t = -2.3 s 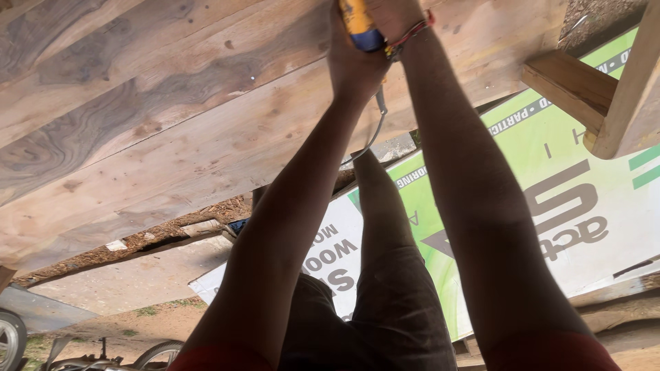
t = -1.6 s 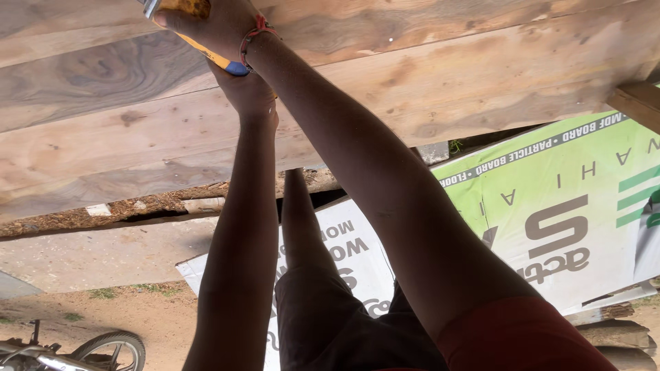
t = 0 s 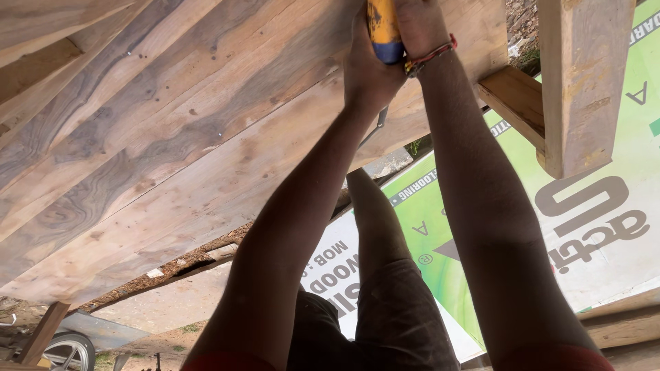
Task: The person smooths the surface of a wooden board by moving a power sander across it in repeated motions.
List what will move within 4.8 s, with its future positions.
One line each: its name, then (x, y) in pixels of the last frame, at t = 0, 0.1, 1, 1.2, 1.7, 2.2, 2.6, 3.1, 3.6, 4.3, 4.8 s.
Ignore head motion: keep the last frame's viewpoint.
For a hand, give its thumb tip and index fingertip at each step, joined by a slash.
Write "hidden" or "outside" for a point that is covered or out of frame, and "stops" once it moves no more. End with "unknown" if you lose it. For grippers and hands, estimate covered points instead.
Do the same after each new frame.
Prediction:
yellow and blue power sander: (383, 19) (403, 14) (424, 35) (422, 61) (412, 19) (350, 11) (405, 19) (424, 81) (444, 62) (284, 138) (431, 78)
left hand: (422, 54)/(375, 2) (433, 45)/outside (433, 84)/(412, 26) (419, 127)/(398, 72) (427, 40)/(409, 11) (392, 42)/outside (418, 71)/(391, 7) (421, 140)/(402, 92) (432, 125)/(420, 71) (332, 178)/(295, 155) (437, 117)/(409, 68)

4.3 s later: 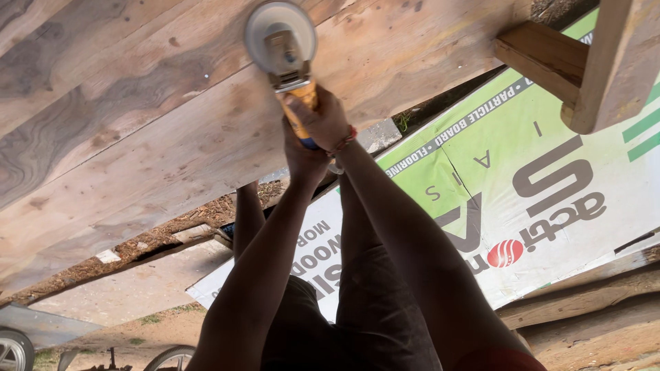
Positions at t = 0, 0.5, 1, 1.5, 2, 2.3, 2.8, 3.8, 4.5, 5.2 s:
yellow and blue power sander: (292, 82) (464, 20) (335, 44) (156, 159) (185, 166) (239, 136) (374, 54) (212, 166) (397, 63) (338, 95)
left hand: (346, 134)/(304, 104) (469, 64)/(444, 2) (357, 105)/(317, 63) (221, 188)/(181, 173) (252, 181)/(215, 174) (303, 160)/(263, 147) (422, 106)/(373, 77) (286, 182)/(252, 167) (438, 115)/(394, 82) (389, 140)/(347, 110)
right hand: (294, 96)/(299, 90) outside/(470, 1) (338, 49)/(329, 57) (148, 184)/(171, 167) (181, 191)/(206, 171) (236, 159)/(257, 143) (372, 69)/(372, 65) (213, 186)/(239, 172) (396, 72)/(395, 72) (340, 106)/(344, 102)

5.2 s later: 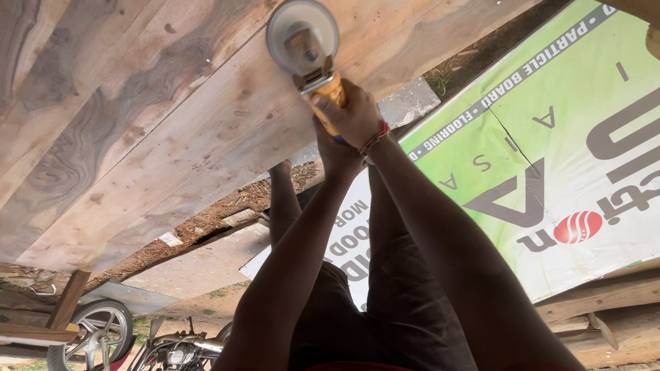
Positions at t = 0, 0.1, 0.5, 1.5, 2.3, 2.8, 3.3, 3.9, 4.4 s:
yellow and blue power sander: (318, 80) (326, 75) (436, 11) (358, 49) outside (318, 33) outside (185, 134) (123, 168)
left hand: (382, 125)/(332, 95) (385, 123)/(337, 92) (449, 56)/outside (410, 109)/(354, 72) (462, 43)/outside (384, 94)/(329, 61) (469, 18)/outside (242, 168)/(203, 149) (166, 178)/(136, 173)
right hand: (319, 93)/(329, 86) (327, 87)/(336, 81) outside (363, 58)/(362, 62) outside (317, 48)/(325, 44) outside (176, 149)/(202, 135) (113, 173)/(139, 156)

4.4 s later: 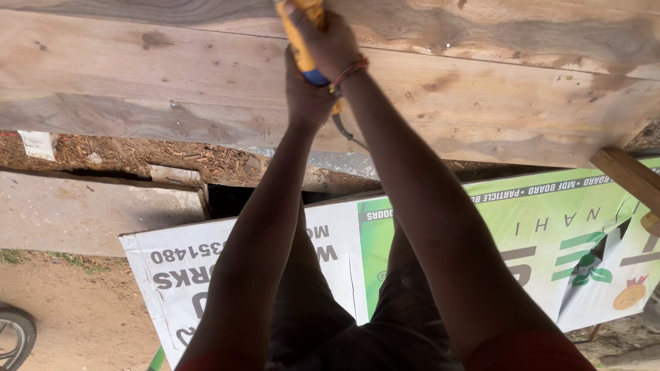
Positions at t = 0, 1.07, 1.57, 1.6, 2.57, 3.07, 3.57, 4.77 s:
yellow and blue power sander: (299, 23) (367, 16) (427, 28) (430, 29) (529, 48) (553, 83) (429, 78) (193, 88)
left hand: (354, 78)/(311, 41) (394, 36)/(359, 4) unknown

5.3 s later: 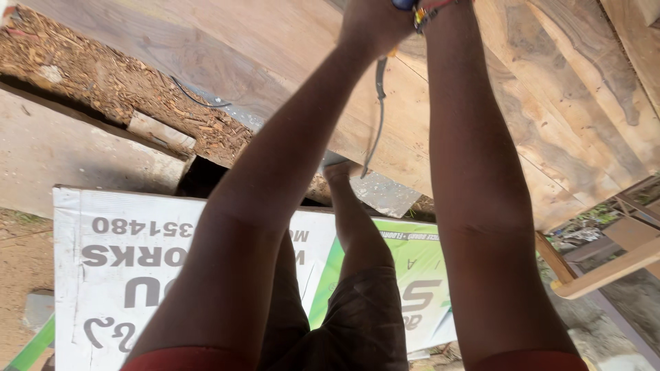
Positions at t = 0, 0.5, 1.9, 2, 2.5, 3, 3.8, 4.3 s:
yellow and blue power sander: (404, 3) (485, 24) outside outside outside outside outside outside
left hand: (420, 13)/(406, 6) (493, 63)/(473, 7) outside outside (463, 37)/outside (378, 2)/outside (346, 63)/(313, 3) (190, 10)/outside

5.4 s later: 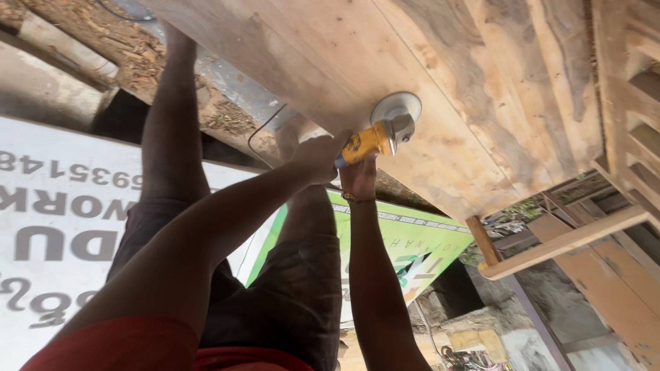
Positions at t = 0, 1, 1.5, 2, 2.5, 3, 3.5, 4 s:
yellow and blue power sander: (379, 135) (135, 3) (287, 93) (297, 112) (132, 11) (284, 107) outside (247, 72)
left hand: (335, 171)/(349, 132) (171, 32)/outside (269, 147)/(257, 107) (290, 165)/(278, 128) (174, 44)/outside (269, 156)/(252, 114) (170, 26)/outside (243, 134)/(221, 91)
right hand: (377, 154)/(356, 134) outside (292, 110)/(289, 93) (303, 129)/(299, 116) outside (289, 120)/(283, 110) outside (252, 90)/(250, 86)

